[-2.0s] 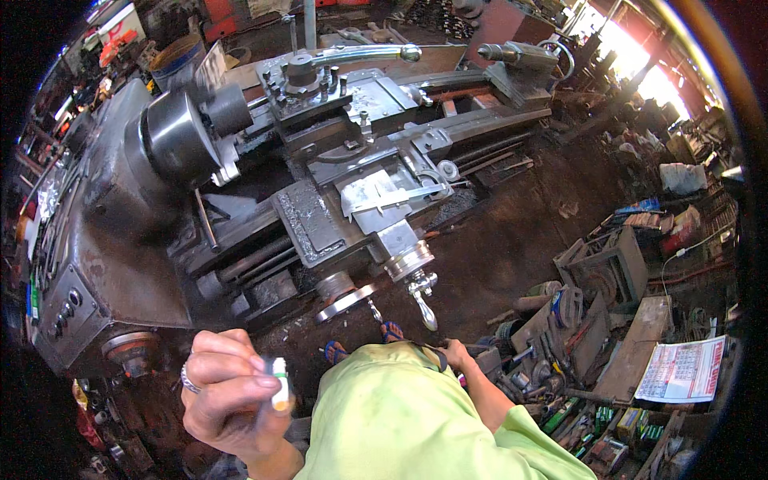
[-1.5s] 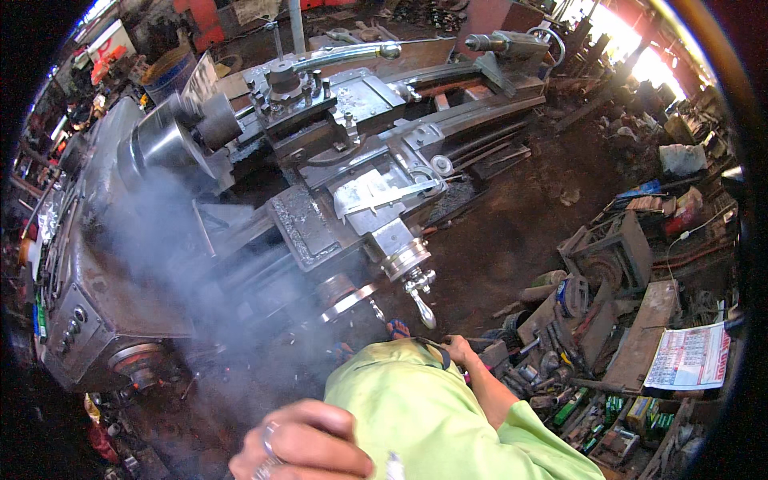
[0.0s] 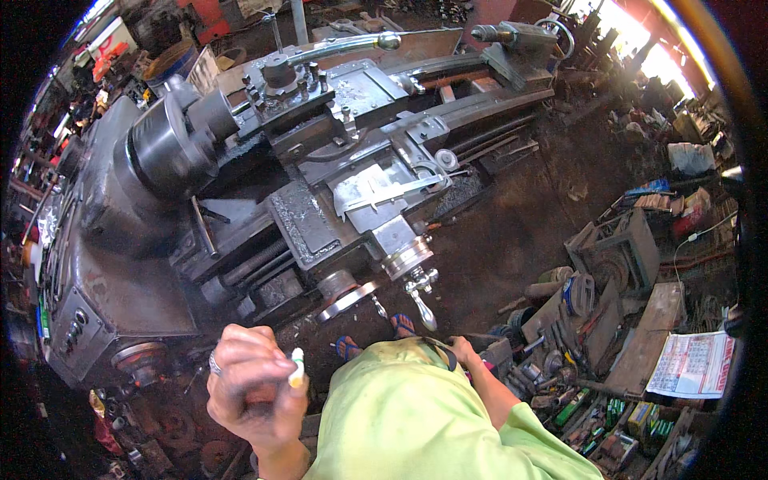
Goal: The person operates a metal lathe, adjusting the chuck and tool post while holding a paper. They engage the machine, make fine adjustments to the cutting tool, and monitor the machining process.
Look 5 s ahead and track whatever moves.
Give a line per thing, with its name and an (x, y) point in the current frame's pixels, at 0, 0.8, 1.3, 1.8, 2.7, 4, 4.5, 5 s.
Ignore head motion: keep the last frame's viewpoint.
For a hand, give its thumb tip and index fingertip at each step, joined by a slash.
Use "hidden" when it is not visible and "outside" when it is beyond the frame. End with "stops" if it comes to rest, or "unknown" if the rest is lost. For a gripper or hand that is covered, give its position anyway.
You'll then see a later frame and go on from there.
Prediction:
cigarette: (296, 368) (343, 374) (455, 468) (346, 387) (276, 315) hidden hidden hidden
left hand: (314, 371)/(288, 363) (367, 370)/(332, 376) outside outside (278, 320)/(268, 318) (326, 392)/(321, 393) (365, 401)/(357, 406) (371, 331)/(360, 323)
right hand: (442, 346)/(448, 339) (440, 343)/(447, 337) (440, 342)/(446, 336) (442, 346)/(448, 339) (448, 342)/(453, 337) (465, 329)/(470, 322) (461, 293)/(463, 290) (449, 273)/(441, 266)

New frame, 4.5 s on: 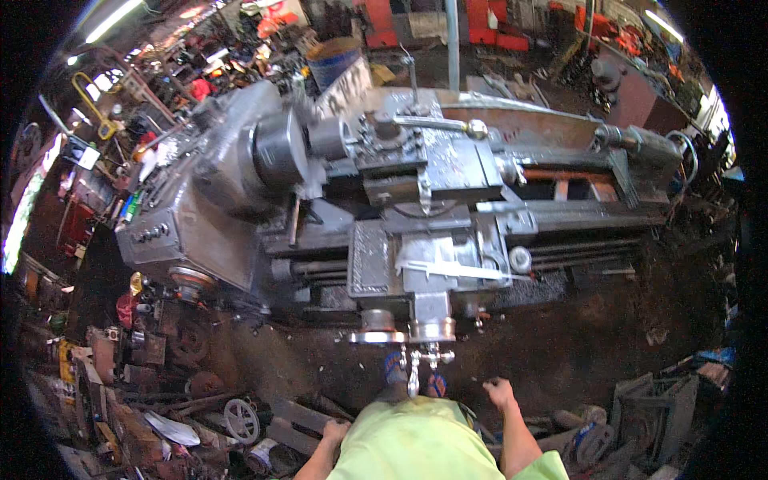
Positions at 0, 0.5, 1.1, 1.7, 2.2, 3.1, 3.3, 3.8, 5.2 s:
left hand: (347, 422)/(338, 422) (377, 370)/(377, 359) (428, 359)/(425, 336) (421, 362)/(422, 340) (420, 362)/(422, 341) (420, 361)/(423, 342) (423, 361)/(423, 341) (361, 390)/(352, 379) (354, 343)/(352, 339)
right hand: (484, 385)/(489, 382) (473, 361)/(474, 351) (429, 347)/(431, 331) (428, 347)/(436, 331) (428, 347)/(438, 332) (426, 347)/(443, 334) (427, 347)/(443, 332) (491, 340)/(506, 326) (492, 372)/(511, 357)

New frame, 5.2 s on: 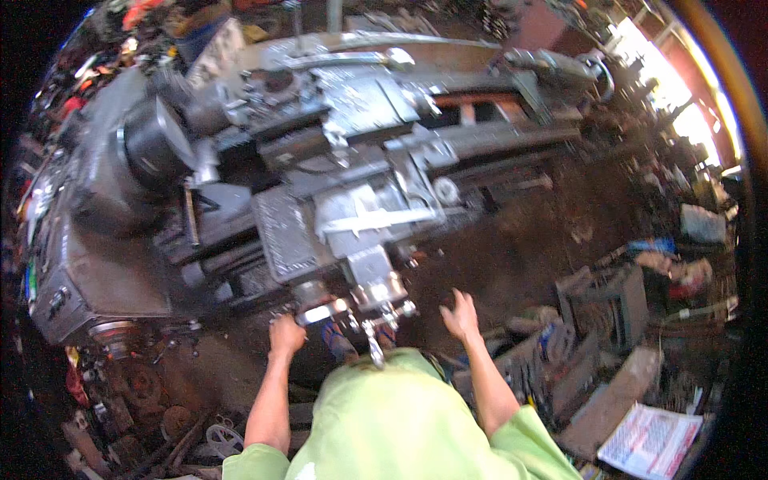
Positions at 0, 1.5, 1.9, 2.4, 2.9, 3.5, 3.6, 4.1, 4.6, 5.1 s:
left hand: (296, 325)/(291, 321) (318, 406)/(311, 409) (309, 391)/(304, 387) (317, 398)/(311, 393) (314, 393)/(307, 390) (317, 390)/(307, 388) (317, 391)/(306, 388) (316, 393)/(305, 391) (311, 399)/(301, 399) (308, 396)/(297, 395)
right hand: (444, 308)/(457, 288) (422, 258)/(430, 254) (422, 258)/(424, 253) (421, 259)/(421, 253) (418, 259)/(422, 251) (422, 259)/(422, 253) (422, 259)/(422, 253) (424, 259)/(425, 254) (431, 266)/(430, 251) (432, 265)/(430, 251)

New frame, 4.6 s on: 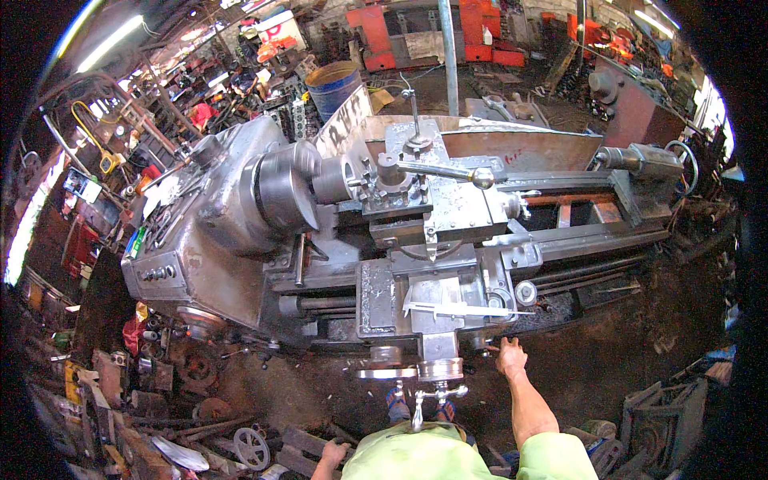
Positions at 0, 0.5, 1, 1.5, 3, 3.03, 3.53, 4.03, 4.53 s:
left hand: (349, 443)/(341, 440) (347, 439)/(338, 435) (347, 438)/(339, 436) (347, 439)/(339, 435) (342, 438)/(335, 436) (341, 437)/(335, 435) (340, 435)/(330, 432) (329, 428)/(322, 425) (181, 287)/(168, 282)
right hand: (502, 359)/(505, 345) (504, 358)/(506, 344) (503, 356)/(506, 345) (502, 358)/(505, 344) (503, 357)/(505, 347) (502, 356)/(505, 346) (503, 355)/(505, 345) (501, 357)/(507, 343) (481, 388)/(492, 379)

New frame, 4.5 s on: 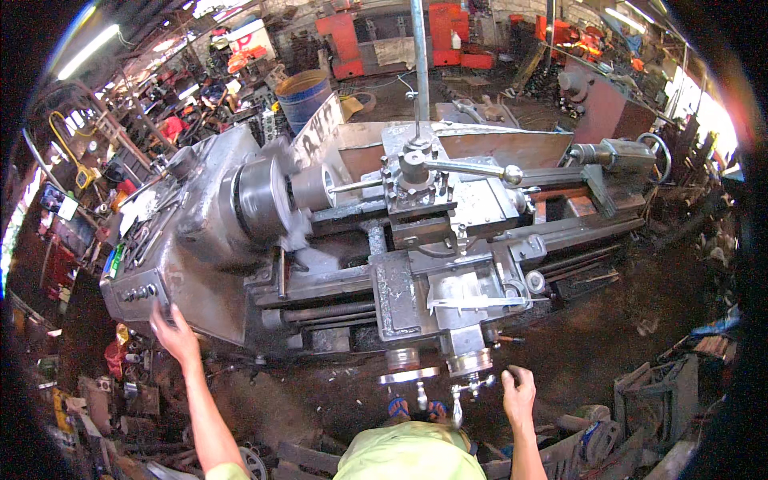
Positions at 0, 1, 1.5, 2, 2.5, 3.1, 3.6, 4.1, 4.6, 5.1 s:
left hand: (173, 308)/(157, 303) (164, 271)/(147, 265) (161, 264)/(142, 262) (161, 271)/(141, 267) (163, 271)/(143, 266) (166, 274)/(147, 267) (165, 275)/(145, 269) (168, 274)/(147, 268) (172, 273)/(151, 265) (176, 273)/(155, 262)
right hand: (504, 377)/(512, 368) (483, 404)/(484, 406) (530, 343)/(535, 347) (541, 319)/(547, 313) (524, 357)/(531, 355) (468, 396)/(465, 404) (482, 387)/(460, 388) (480, 385)/(460, 383) (471, 391)/(486, 368) (472, 390)/(486, 364)

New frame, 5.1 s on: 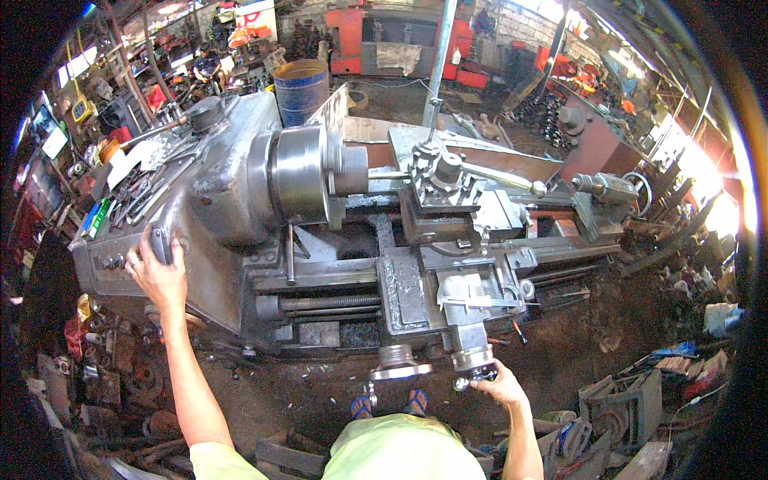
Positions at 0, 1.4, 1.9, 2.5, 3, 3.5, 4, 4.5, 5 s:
left hand: (170, 240)/(148, 223) (178, 246)/(154, 226) (179, 247)/(155, 227) (182, 246)/(157, 227) (183, 247)/(158, 228) (219, 289)/(192, 273) (454, 377)/(434, 363) (479, 365)/(462, 357) (472, 366)/(460, 357)
right hand: (471, 385)/(481, 362) (479, 383)/(481, 367) (479, 384)/(480, 368) (477, 385)/(480, 371) (474, 388)/(498, 363) (499, 373)/(498, 362) (483, 380)/(475, 365) (478, 381)/(454, 366) (473, 384)/(458, 360)

